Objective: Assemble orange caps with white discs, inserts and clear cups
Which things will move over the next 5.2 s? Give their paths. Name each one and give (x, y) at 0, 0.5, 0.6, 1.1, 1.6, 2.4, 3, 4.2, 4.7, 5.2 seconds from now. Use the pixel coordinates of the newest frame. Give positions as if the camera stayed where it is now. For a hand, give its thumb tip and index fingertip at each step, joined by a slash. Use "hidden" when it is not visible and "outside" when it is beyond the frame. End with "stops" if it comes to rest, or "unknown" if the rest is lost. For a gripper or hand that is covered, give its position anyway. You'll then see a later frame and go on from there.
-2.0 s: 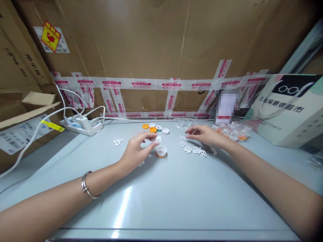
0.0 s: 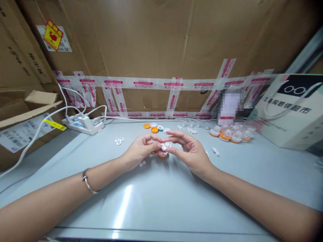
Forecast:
left hand: (164, 144)/(162, 143) (164, 145)/(164, 142) (164, 146)/(164, 141) (165, 145)/(163, 142) (164, 145)/(163, 144) (166, 150)/(164, 140) (165, 149)/(163, 143) (166, 158)/(166, 149) (166, 157)/(166, 150) (165, 156)/(164, 148)
right hand: (166, 149)/(166, 133) (167, 149)/(166, 135) (167, 149)/(166, 137) (167, 148)/(166, 142) (167, 149)/(164, 143) (167, 144)/(166, 146) (169, 143)/(171, 144) (165, 149)/(157, 147) (165, 151)/(156, 148) (180, 124)/(177, 118)

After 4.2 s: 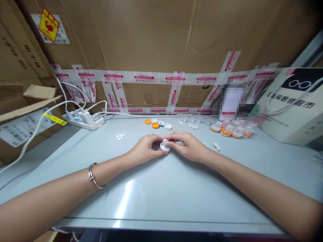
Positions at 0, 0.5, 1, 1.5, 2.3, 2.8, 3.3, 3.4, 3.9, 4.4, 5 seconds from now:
clear plastic cup: hidden hidden hidden (187, 116) (165, 140) stops
right hand: (167, 143)/(159, 141) (167, 146)/(158, 142) (182, 119)/(179, 113) (184, 117)/(183, 115) (169, 140)/(161, 133) (169, 142)/(157, 138) (167, 142)/(159, 142) (167, 142)/(161, 143) (161, 141)/(167, 139) (166, 144)/(163, 137) (162, 143)/(164, 130)

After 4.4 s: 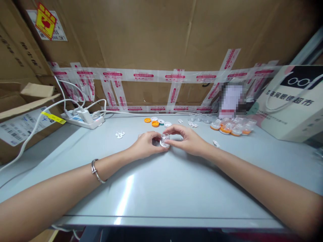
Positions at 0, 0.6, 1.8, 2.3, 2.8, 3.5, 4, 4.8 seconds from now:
white plastic holder insert: (165, 141) (165, 139) (163, 124) (165, 125) (166, 124) (164, 124) (170, 128) (215, 128)
orange cap with white liner: (165, 145) (164, 144) (166, 132) (167, 134) (168, 133) (165, 133) (169, 133) (215, 131)
clear plastic cup: (166, 138) (165, 138) (163, 124) (165, 124) (166, 123) (164, 123) (169, 127) (216, 127)
left hand: (167, 149)/(164, 143) (167, 148)/(164, 144) (169, 131)/(171, 130) (170, 132)/(174, 131) (170, 132)/(176, 132) (169, 133)/(172, 129) (171, 144)/(165, 127) (166, 138)/(166, 135)
right hand: (166, 142)/(163, 135) (163, 141)/(164, 128) (168, 131)/(165, 133) (170, 133)/(168, 134) (171, 130)/(169, 135) (170, 127)/(165, 131) (166, 135)/(168, 128) (216, 134)/(211, 130)

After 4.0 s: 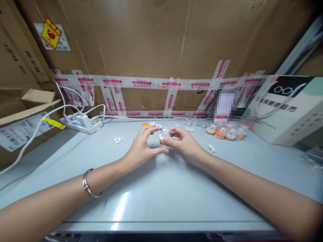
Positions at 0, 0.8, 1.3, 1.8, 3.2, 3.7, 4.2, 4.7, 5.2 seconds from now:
white plastic holder insert: (165, 134) (209, 133) (212, 133) (216, 133) stops
orange cap with white liner: (165, 138) (209, 136) (214, 137) stops
clear plastic cup: (165, 132) (210, 132) (214, 132) stops
white round disc: hidden hidden hidden hidden (120, 137) (167, 153) stops
left hand: (167, 148)/(162, 132) (162, 142)/(163, 139) (158, 137)/(160, 136) (147, 126)/(152, 128) (120, 137)/(119, 139) (164, 154)/(168, 157) (165, 154)/(167, 155) (146, 125)/(145, 123) (149, 125)/(145, 124)
right hand: (162, 140)/(164, 133) (210, 138)/(206, 135) (217, 138)/(213, 134) (205, 124)/(207, 122) (171, 153)/(180, 153) (178, 137)/(184, 140) (175, 141)/(180, 144) (176, 140)/(181, 143) (177, 140)/(181, 143)

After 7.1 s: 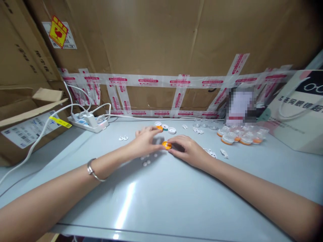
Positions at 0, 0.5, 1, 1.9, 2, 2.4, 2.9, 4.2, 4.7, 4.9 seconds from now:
left hand: (164, 144)/(163, 132) (115, 132)/(116, 133) (116, 133)/(115, 134) (165, 143)/(166, 144) (166, 144)/(167, 145) (167, 144)/(166, 145) (166, 144)/(167, 147) (164, 146)/(168, 145) (161, 150)/(169, 147) (161, 150)/(169, 147)

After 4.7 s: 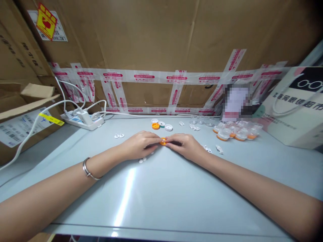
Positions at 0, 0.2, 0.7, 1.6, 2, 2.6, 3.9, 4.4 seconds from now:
small white gear: hidden hidden hidden hidden hidden (138, 151) (158, 143) (161, 145)
left hand: (157, 146)/(165, 144) (157, 146)/(165, 144) (156, 145)/(166, 143) (155, 147)/(163, 145) (154, 148)/(164, 147) (138, 151)/(140, 152) (157, 143)/(159, 145) (158, 145)/(160, 147)
right hand: (168, 144)/(162, 143) (167, 144)/(163, 143) (167, 145)/(161, 142) (166, 146)/(161, 145) (167, 147)/(163, 147) (165, 149)/(162, 138) stops

